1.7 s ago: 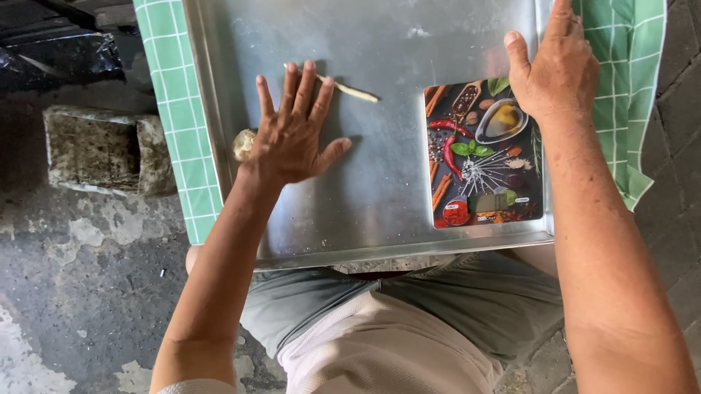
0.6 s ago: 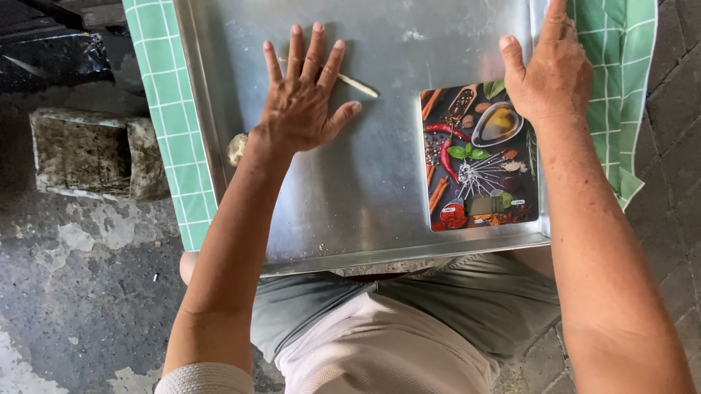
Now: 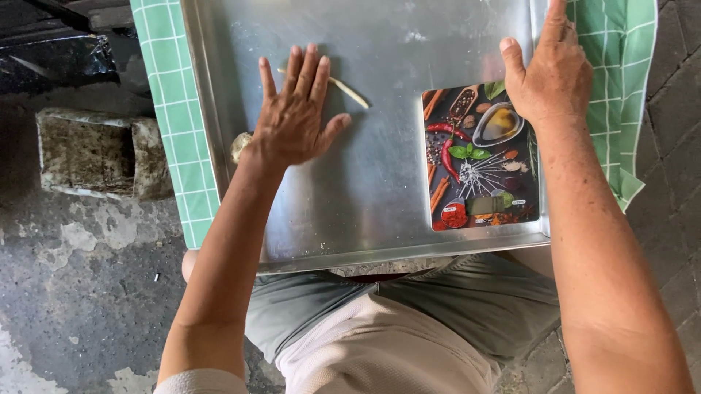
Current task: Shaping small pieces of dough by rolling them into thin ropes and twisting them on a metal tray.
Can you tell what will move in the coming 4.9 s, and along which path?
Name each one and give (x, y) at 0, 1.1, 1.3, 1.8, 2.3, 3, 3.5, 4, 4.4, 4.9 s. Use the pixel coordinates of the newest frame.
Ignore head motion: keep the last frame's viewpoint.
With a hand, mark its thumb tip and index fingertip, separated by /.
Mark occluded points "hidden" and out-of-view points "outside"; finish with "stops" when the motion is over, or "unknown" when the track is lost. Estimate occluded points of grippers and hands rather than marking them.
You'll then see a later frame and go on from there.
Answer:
thin dough rope: (326, 79) (322, 89) (323, 90) (325, 74) (327, 66) (332, 52) (335, 44) (333, 51) (326, 113) (323, 151)
left hand: (349, 117)/(324, 58) (339, 141)/(320, 84) (345, 146)/(315, 88) (355, 117)/(322, 57) (387, 121)/(363, 61) (399, 110)/(378, 40) (402, 103)/(382, 41) (365, 87)/(360, 39) (357, 143)/(338, 93) (350, 220)/(330, 170)
right hand: (508, 40)/outside (508, 39)/outside (509, 39)/outside (509, 40)/outside (507, 40)/outside (505, 42)/outside (504, 42)/(556, 2) (505, 41)/outside (504, 41)/outside (502, 39)/(550, 16)

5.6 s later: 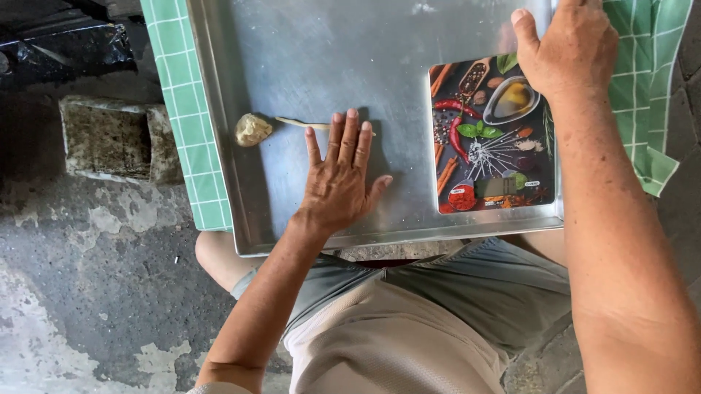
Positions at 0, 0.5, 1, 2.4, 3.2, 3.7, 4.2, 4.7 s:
thin dough rope: (325, 127) (326, 118) (326, 120) (335, 88) (333, 75) (328, 70) (329, 52) (335, 45)
left hand: (392, 176)/(366, 124) (397, 170)/(373, 113) (395, 175)/(376, 117) (380, 129)/(349, 72) (363, 119)/(332, 62) (349, 117)/(309, 66) (348, 91)/(315, 28) (372, 95)/(343, 33)

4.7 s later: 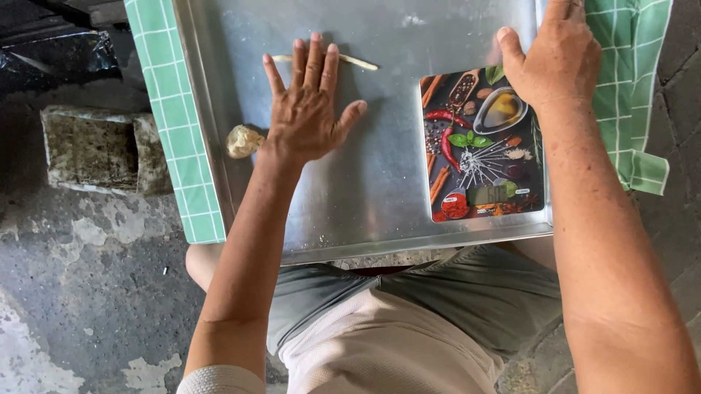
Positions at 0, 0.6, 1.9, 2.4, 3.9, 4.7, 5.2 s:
thin dough rope: (325, 56) (323, 43) (320, 72) (324, 62) (334, 107) (329, 110) (332, 98)
left hand: (363, 105)/(333, 44) (381, 103)/(352, 39) (380, 125)/(357, 65) (390, 112)/(367, 48) (375, 152)/(346, 92) (355, 164)/(328, 100) (349, 136)/(321, 75)

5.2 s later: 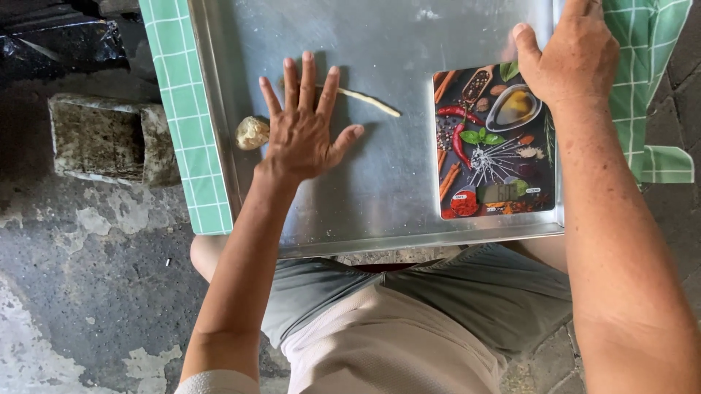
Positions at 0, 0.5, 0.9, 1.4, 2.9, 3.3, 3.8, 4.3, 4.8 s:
thin dough rope: (343, 91) (342, 83) (344, 75) (346, 59) (357, 25) (361, 19) (360, 9) (359, 26) (346, 80)
left hand: (359, 130)/(333, 68) (351, 126)/(321, 67) (357, 129)/(329, 63) (368, 106)/(336, 38) (420, 88)/(398, 16) (434, 92)/(410, 22) (435, 79)/(420, 16) (397, 77)/(385, 17) (393, 86)/(377, 26)

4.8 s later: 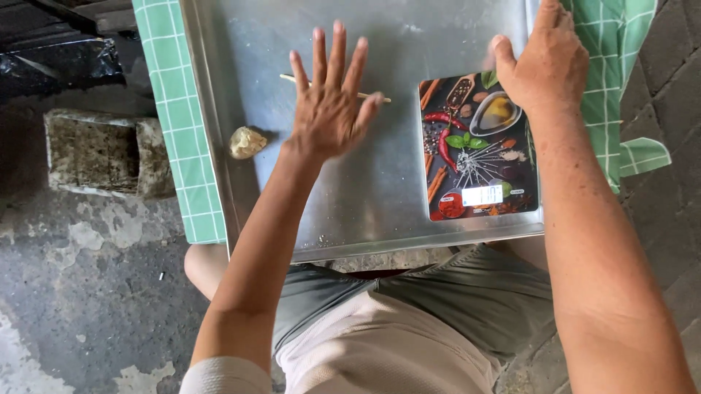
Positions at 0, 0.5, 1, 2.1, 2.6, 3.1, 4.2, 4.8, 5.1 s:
thin dough rope: (334, 90) (329, 105) (312, 185) (339, 158) (341, 179) (328, 178) (329, 162) (335, 231) hidden
left hand: (379, 95)/(362, 39) (380, 103)/(363, 48) (354, 216)/(342, 162) (328, 166)/(321, 160) (332, 166)/(335, 161) (322, 170)/(325, 157) (332, 167)/(331, 162) (330, 224)/(335, 234) (335, 208)/(326, 223)
right hand: (501, 35)/outside (499, 34)/(546, 1) (497, 33)/(540, 4) (376, 168)/(373, 155) (343, 167)/(335, 160) (328, 171)/(323, 170) (324, 178)/(318, 180) (336, 236)/(333, 232) (335, 230)/(334, 225)

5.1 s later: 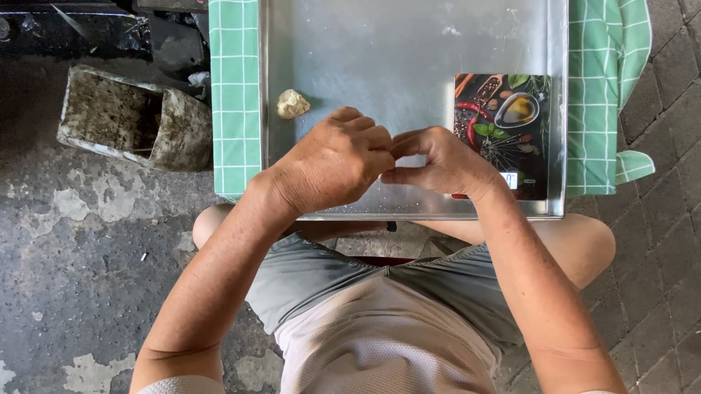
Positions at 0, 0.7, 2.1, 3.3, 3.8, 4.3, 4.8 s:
thin dough rope: hidden hidden (394, 158) (385, 170) stops
left hand: (383, 161)/(374, 172) (382, 154)/(382, 156) (378, 164)/(385, 157) (365, 170)/(370, 166) stops
right hand: (380, 181)/(380, 176) (386, 152)/(392, 160) (390, 157)/(393, 151) (391, 175)/(391, 166) (395, 181)/(395, 168) stops

